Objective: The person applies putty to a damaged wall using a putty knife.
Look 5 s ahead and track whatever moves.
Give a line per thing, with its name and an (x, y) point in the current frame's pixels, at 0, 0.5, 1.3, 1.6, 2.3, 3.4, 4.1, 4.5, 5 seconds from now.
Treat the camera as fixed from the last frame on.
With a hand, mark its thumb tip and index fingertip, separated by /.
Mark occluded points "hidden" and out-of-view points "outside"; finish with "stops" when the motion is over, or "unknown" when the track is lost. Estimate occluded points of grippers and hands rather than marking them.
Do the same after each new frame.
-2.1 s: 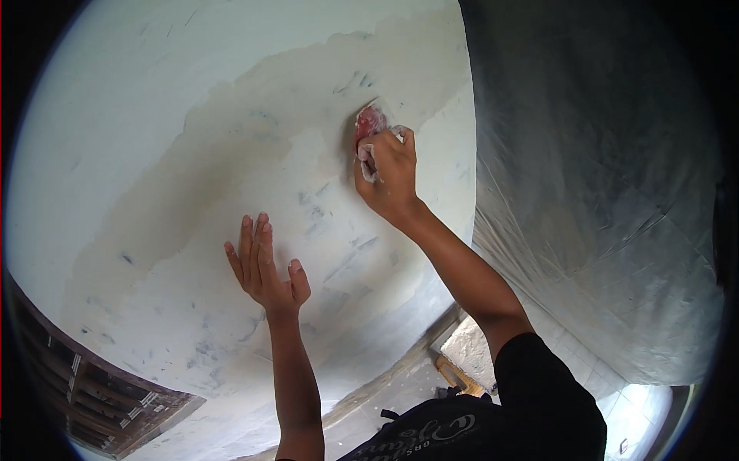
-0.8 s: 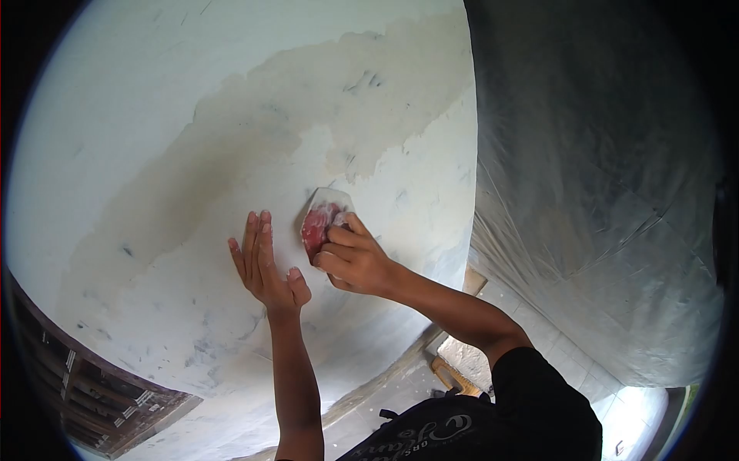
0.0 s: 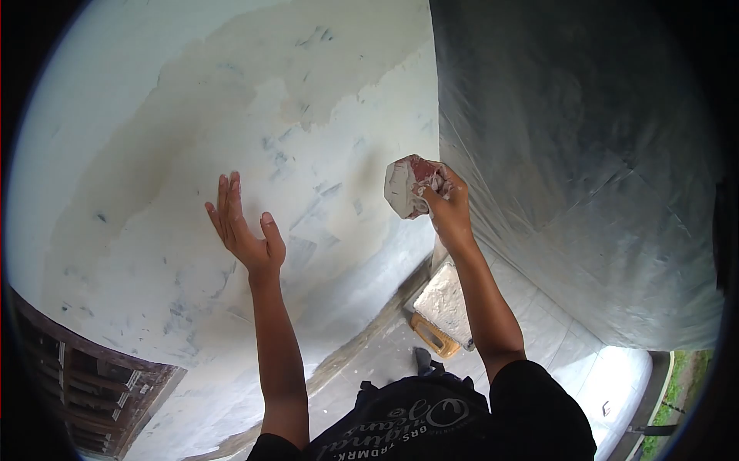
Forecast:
red putty trowel: (413, 186) (469, 268) (497, 275) (481, 284) (439, 303) (433, 302) (433, 303) (445, 297) (482, 267)
left hand: (262, 210)/(238, 180) (367, 282)/(355, 254) (450, 286)/(437, 274) (444, 297)/(433, 288) (423, 287)/(419, 283) (428, 294)/(421, 285) (427, 288)/(421, 284) (423, 280)/(418, 276) (445, 274)/(431, 262)
right hand: (418, 189)/(415, 168) (480, 274)/(480, 256) (501, 281)/(503, 272) (485, 284)/(485, 281) (442, 306)/(442, 305) (434, 304)/(436, 302) (434, 305)/(434, 302) (449, 299)/(447, 296) (489, 272)/(485, 269)

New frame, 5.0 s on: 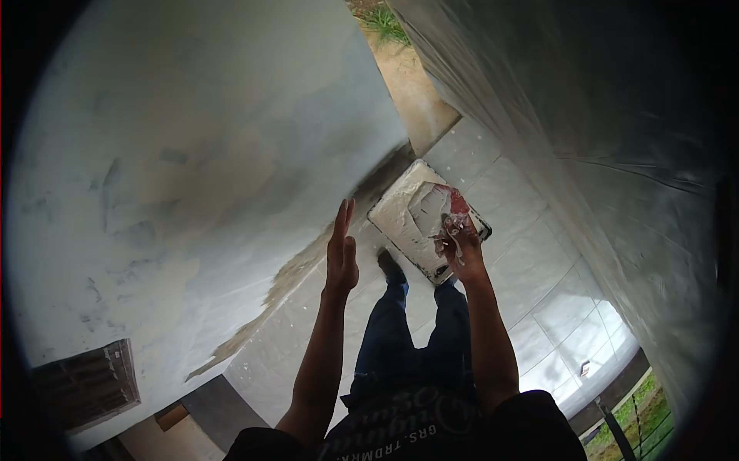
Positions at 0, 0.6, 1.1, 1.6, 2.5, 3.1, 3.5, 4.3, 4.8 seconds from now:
red putty trowel: (440, 210) (376, 300) (257, 390) (60, 306) (59, 173) (50, 170) hidden (70, 176) (79, 155)
left hand: (348, 237)/(344, 201) (234, 381)/(205, 329) (196, 426)/(164, 388) (93, 384)/(58, 349) (79, 294)/(47, 296) (58, 271)/(32, 281) (59, 265)/(33, 276) stops
right hand: (449, 223)/(447, 211) (395, 324)/(390, 305) (284, 406)/(278, 398) (84, 325)/(76, 312) (81, 174)/(49, 185) (73, 169)/(39, 182) unknown

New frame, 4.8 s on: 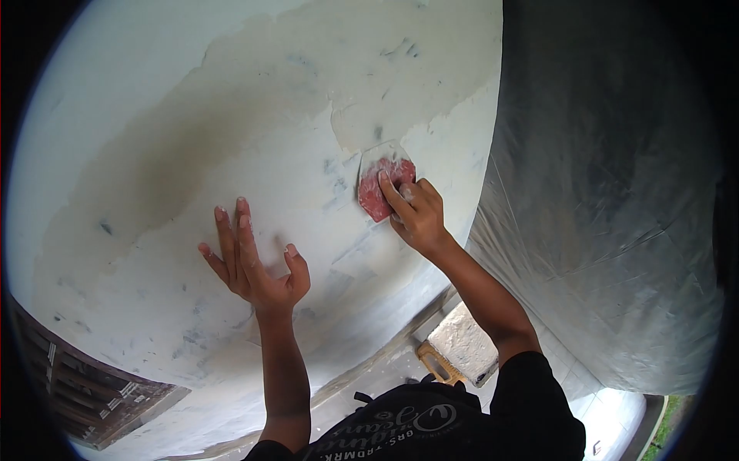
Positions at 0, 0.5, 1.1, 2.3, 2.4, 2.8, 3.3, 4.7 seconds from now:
red putty trowel: (385, 181) (378, 159) (340, 193) (348, 224) (365, 186) (391, 196) (348, 235) (343, 117)
right hand: (399, 207)/(383, 175) (396, 181)/(374, 147) (359, 226)/(337, 180) (362, 257)/(350, 207) (376, 225)/(365, 166) (398, 225)/(390, 181) (355, 263)/(354, 209) (362, 159)/(345, 97)

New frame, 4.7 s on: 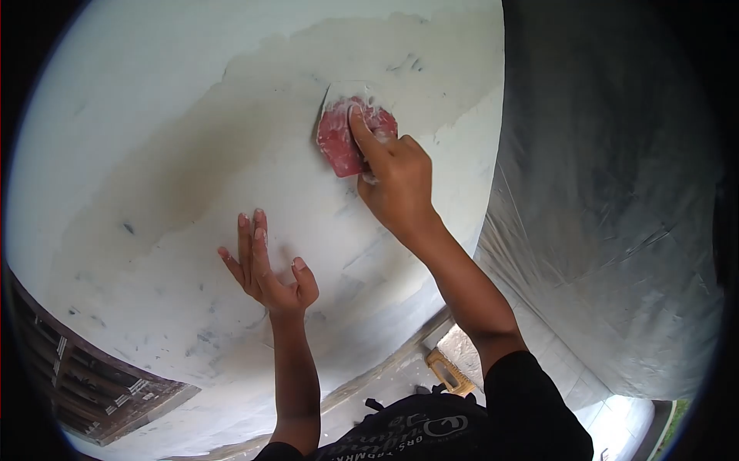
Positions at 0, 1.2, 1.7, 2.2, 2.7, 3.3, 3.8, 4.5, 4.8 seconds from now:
red putty trowel: (353, 129) (347, 213) (350, 213) (357, 206) (344, 199) (343, 224) (344, 207) (366, 193) (346, 164)
right hand: (371, 168)/(355, 111) (359, 246)/(348, 196) (359, 249)/(353, 193) (365, 242)/(363, 186) (355, 235)/(344, 182) (355, 257)/(342, 205) (356, 240)/(342, 192) (373, 231)/(363, 176) (357, 202)/(348, 148)

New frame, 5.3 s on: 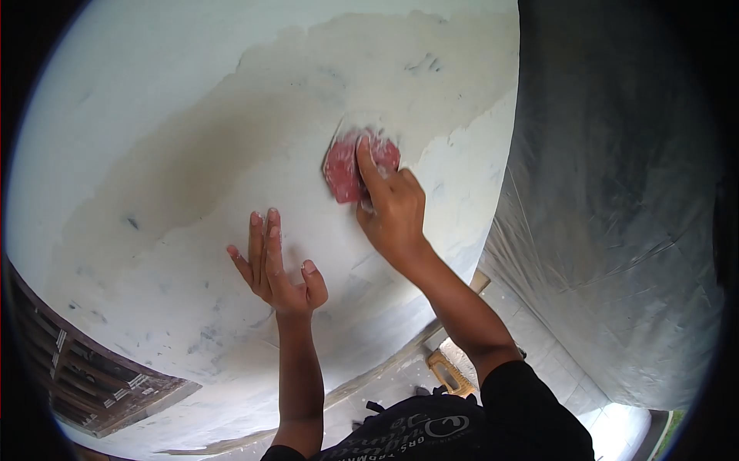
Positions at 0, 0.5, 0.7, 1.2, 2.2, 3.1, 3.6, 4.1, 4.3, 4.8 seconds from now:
red putty trowel: (359, 158) (357, 162) (371, 202) (376, 202) (371, 207) (363, 166) (356, 156) (355, 172) (367, 218) (358, 224)
left hand: (297, 259)/(275, 223) (298, 257)/(276, 222) (304, 252)/(280, 214) (315, 208)/(299, 163) (316, 186)/(309, 137) (299, 194)/(292, 137) stops
right hand: (368, 195)/(361, 140) (369, 197)/(357, 144) (383, 242)/(366, 187) (384, 235)/(373, 186) (380, 239)/(366, 190) (373, 196)/(360, 148) (367, 190)/(351, 139) (367, 204)/(349, 158) (378, 250)/(358, 210) (374, 247)/(356, 204)

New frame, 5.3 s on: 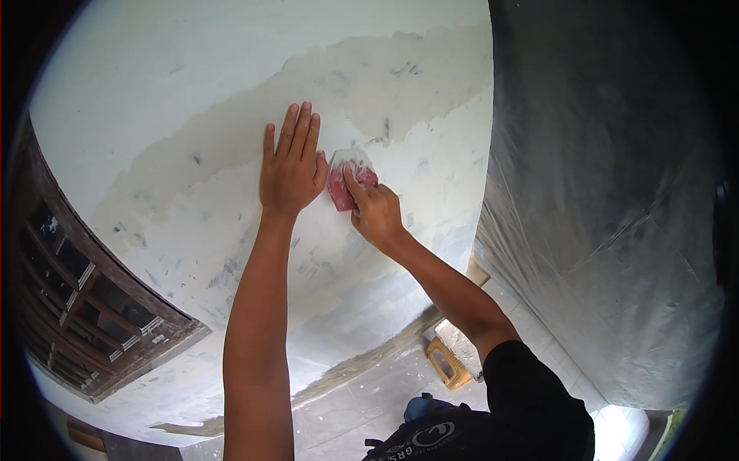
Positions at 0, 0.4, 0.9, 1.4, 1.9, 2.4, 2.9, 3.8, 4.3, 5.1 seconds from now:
red putty trowel: (351, 180) (368, 137) (374, 129) (369, 116) (365, 111) (358, 111) (361, 110) (382, 115) (381, 145) (359, 140)
right hand: (360, 206)/(345, 167) (373, 167)/(368, 124) (379, 158)/(377, 116) (373, 145)/(372, 101) (371, 142)/(367, 101) (366, 140)/(361, 97) (367, 142)/(363, 98) (385, 144)/(386, 102) (385, 171)/(383, 128) (366, 171)/(359, 132)

